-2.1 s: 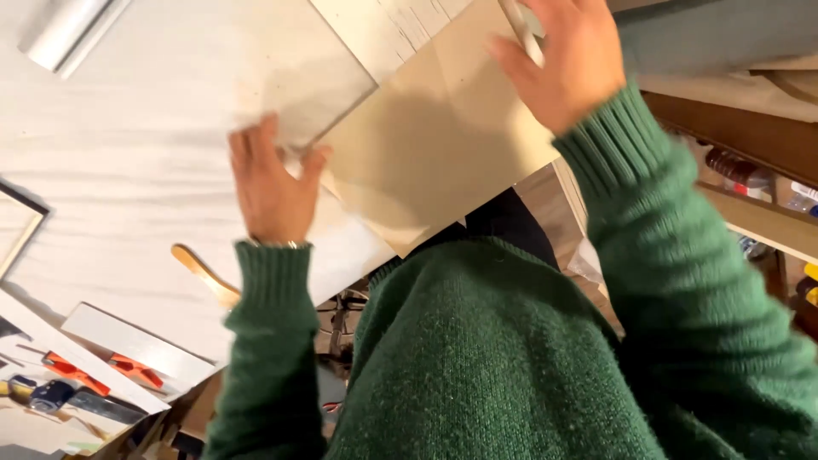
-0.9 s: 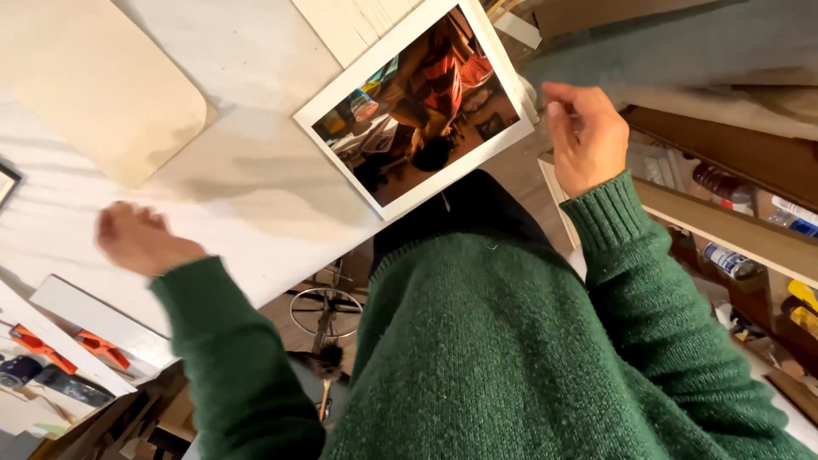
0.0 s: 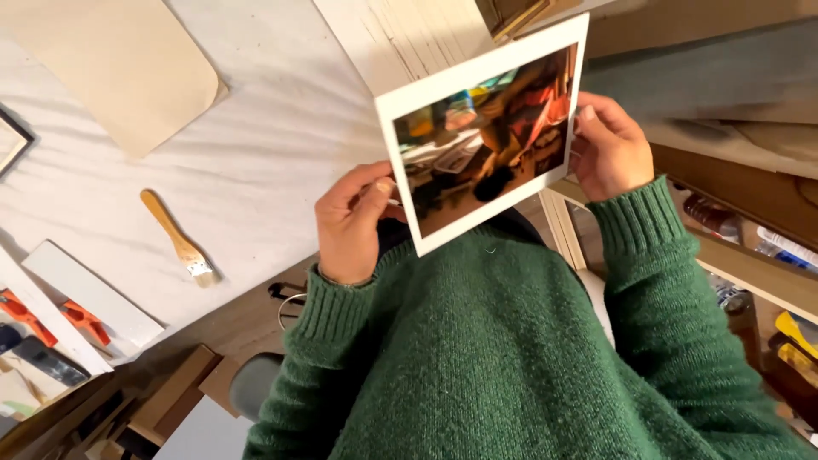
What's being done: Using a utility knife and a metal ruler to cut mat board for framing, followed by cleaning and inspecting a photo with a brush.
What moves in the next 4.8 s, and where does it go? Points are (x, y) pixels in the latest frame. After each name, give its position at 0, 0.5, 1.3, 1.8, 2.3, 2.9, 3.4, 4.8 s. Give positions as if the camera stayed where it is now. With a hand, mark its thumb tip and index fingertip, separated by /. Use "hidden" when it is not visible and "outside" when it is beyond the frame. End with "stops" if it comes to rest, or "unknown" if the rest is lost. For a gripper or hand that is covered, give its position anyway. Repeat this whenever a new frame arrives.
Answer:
photo print of a figure with red cloth: (486, 130) (514, 137) (559, 168) (485, 171) (386, 201) (267, 219) (226, 222) (215, 220)
left hand: (379, 179)/(388, 160) (397, 165)/(411, 144) (422, 216)/(437, 181) (347, 211)/(360, 185) (267, 255)/(276, 229) (160, 267)/(168, 240) (127, 271)/(137, 242) (114, 281)/(120, 247)
right hand: (589, 107)/(571, 97) (630, 116)/(611, 99) (697, 141)/(671, 111) (654, 151)/(619, 125) (550, 171)/(507, 146) (400, 197)/(364, 173) (345, 215)/(312, 187) (401, 211)/(327, 213)

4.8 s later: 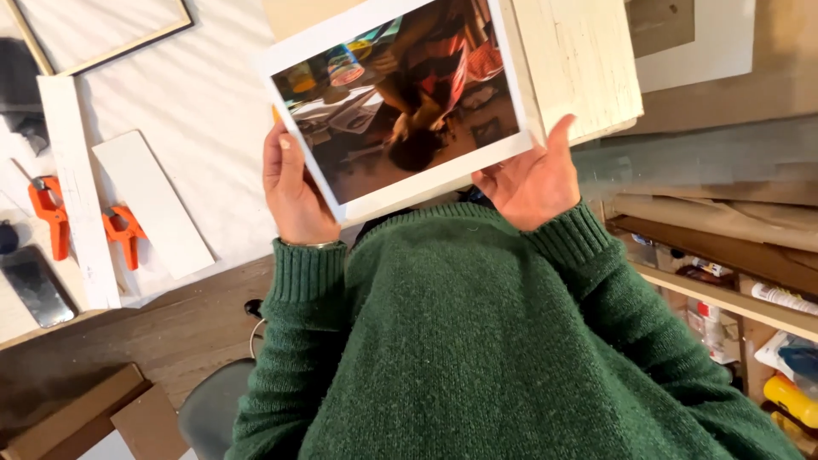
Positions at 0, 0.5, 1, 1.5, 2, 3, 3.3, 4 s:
photo print of a figure with red cloth: (396, 102) (416, 100) (416, 101) (410, 96) (394, 100) (324, 120) (234, 64) outside
left hand: (282, 138)/(293, 110) (300, 138)/(310, 115) (313, 155)/(314, 123) (224, 176)/(268, 141) (236, 189)/(269, 133) (197, 133)/(225, 115) (136, 95)/(137, 74) outside
right hand: (568, 117)/(496, 116) (504, 158)/(499, 145) (508, 151)/(499, 142) (532, 161)/(513, 141) (521, 170)/(513, 157) (419, 83)/(402, 75) (348, 14)/(328, 23) (340, 47)/(334, 66)

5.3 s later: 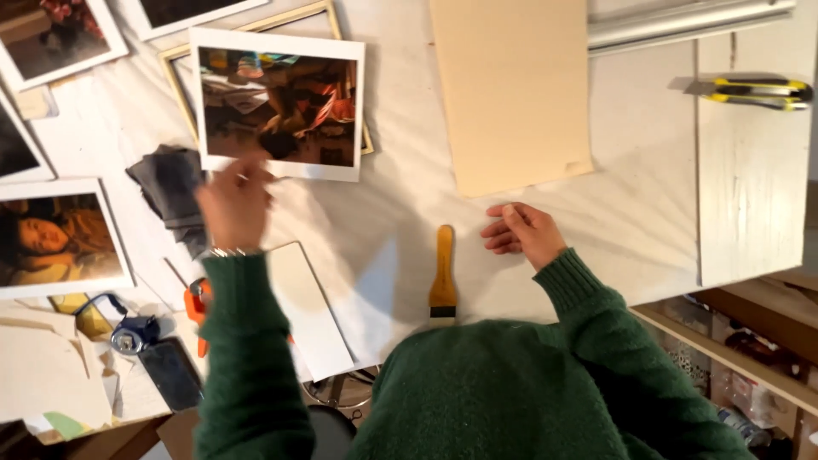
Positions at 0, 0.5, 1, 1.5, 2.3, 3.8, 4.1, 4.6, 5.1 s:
photo print of a child in blankets: hidden hidden hidden outside outside (563, 232) (570, 235) (587, 220) (622, 235)
yellow and black utility knife: (750, 91) (750, 91) (750, 91) (750, 91) (750, 91) (750, 91) (643, 181) hidden hidden
left hand: (260, 165)/(268, 158) (449, 213)/(452, 203) (555, 156)/(552, 136) outside (610, 51)/(605, 9) (515, 284)/(513, 264) (519, 286)/(516, 263) (534, 301)/(526, 263) (553, 334)/(539, 285)
right hand: (510, 207)/(493, 215) (547, 233)/(528, 238) (686, 98)/(657, 101) outside outside (665, 251)/(647, 244) (689, 198)/(676, 172) (673, 194)/(658, 181) (703, 227)/(645, 216)

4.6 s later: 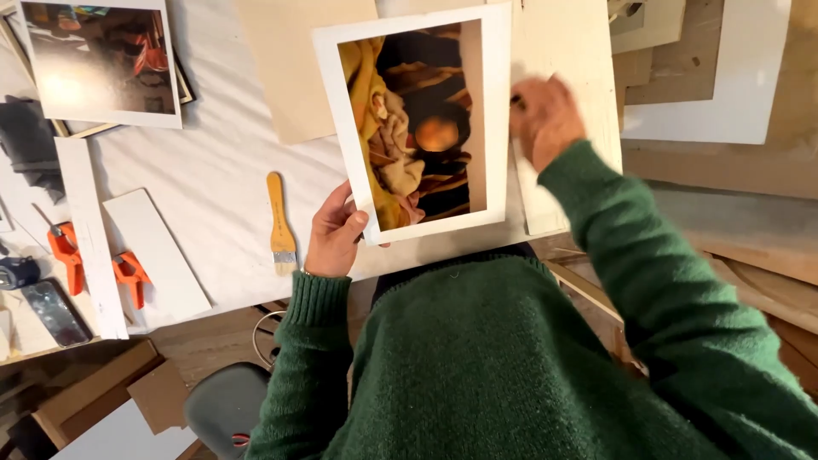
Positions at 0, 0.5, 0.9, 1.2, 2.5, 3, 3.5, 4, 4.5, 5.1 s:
photo print of a child in blankets: (415, 125) (420, 130) (458, 164) (474, 193) (184, 353) (215, 293) (223, 300) (242, 279) (225, 288) (228, 284)
wooden-handled flat brush: (280, 224) (280, 224) (280, 224) (280, 224) (268, 235) (285, 264) (234, 399) outside outside outside
left hand: (363, 212)/(361, 176) (353, 235)/(349, 189) (357, 277)/(365, 225) (359, 315)/(372, 264) outside/(159, 380) (190, 376)/(210, 322) (198, 382)/(215, 320) (220, 361)/(240, 322) (204, 368)/(219, 325) (205, 368)/(225, 328)
right hand: (527, 102)/(512, 89) (527, 126)/(486, 124) (621, 185)/(548, 172) (649, 235)/(555, 212) (262, 201)/(261, 197) (315, 318)/(279, 262) (293, 442)/(270, 447) outside outside outside

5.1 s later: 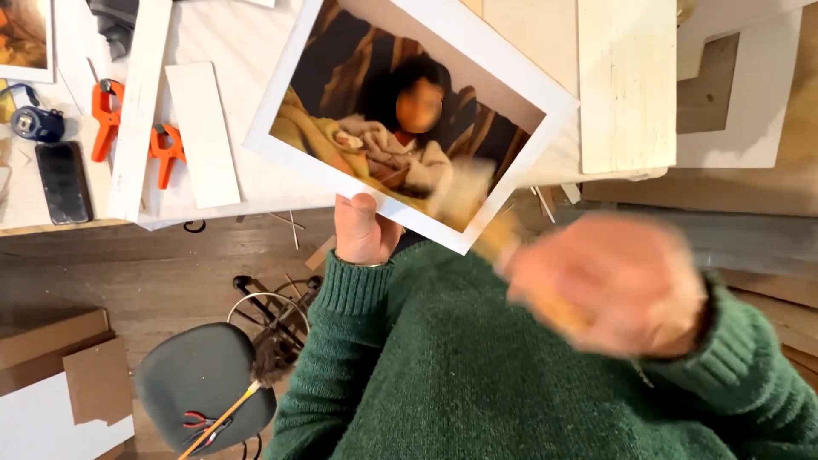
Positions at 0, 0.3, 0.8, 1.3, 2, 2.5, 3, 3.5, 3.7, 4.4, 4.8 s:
photo print of a child in blankets: (409, 112) (430, 114) (463, 118) (473, 116) (404, 102) (123, 161) (476, 138) (567, 137) (575, 123) (566, 106) (568, 92)
wooden-handled flat brush: (511, 256) (523, 149) (463, 261) (534, 84) (624, 30) (390, 149) (378, 148) stops
left hand: (356, 200)/(371, 176) (403, 219)/(404, 202) (445, 230)/(441, 200) (459, 231)/(454, 203) (379, 202)/(365, 184) (149, 248)/(125, 207) (425, 166)/(421, 134) (551, 123)/(549, 114) (563, 109)/(551, 105) (529, 137)/(537, 93) (519, 142)/(527, 91)
right hand: (532, 274)/(527, 257) (529, 223)/(532, 204) (493, 250)/(492, 238) (513, 202)/(514, 184) (700, 175)/(671, 168) (440, 178)/(429, 164) (611, 147)/(565, 139) (663, 162)/(644, 154) (678, 139)/(659, 133) (677, 153)/(676, 143) (674, 133)/(681, 124)

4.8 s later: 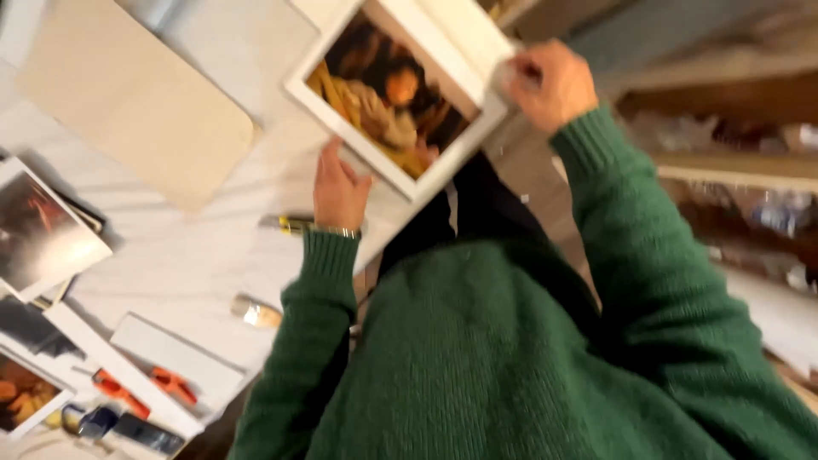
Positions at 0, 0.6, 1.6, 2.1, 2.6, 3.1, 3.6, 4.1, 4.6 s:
left hand: (375, 197)/(344, 154) (374, 189)/(341, 147) (365, 195)/(332, 152) (370, 196)/(338, 153) (374, 183)/(342, 142) (390, 162)/(355, 118) (395, 174)/(363, 131) (396, 163)/(366, 119) (401, 157)/(369, 113)
right hand: (510, 85)/(514, 64) (503, 106)/(504, 81) (567, 181)/(561, 176) (601, 203)/(596, 199) (575, 216)/(579, 210) (539, 265)/(544, 260) (546, 209)/(547, 207) (566, 44)/(569, 19) (565, 24)/(548, 19)

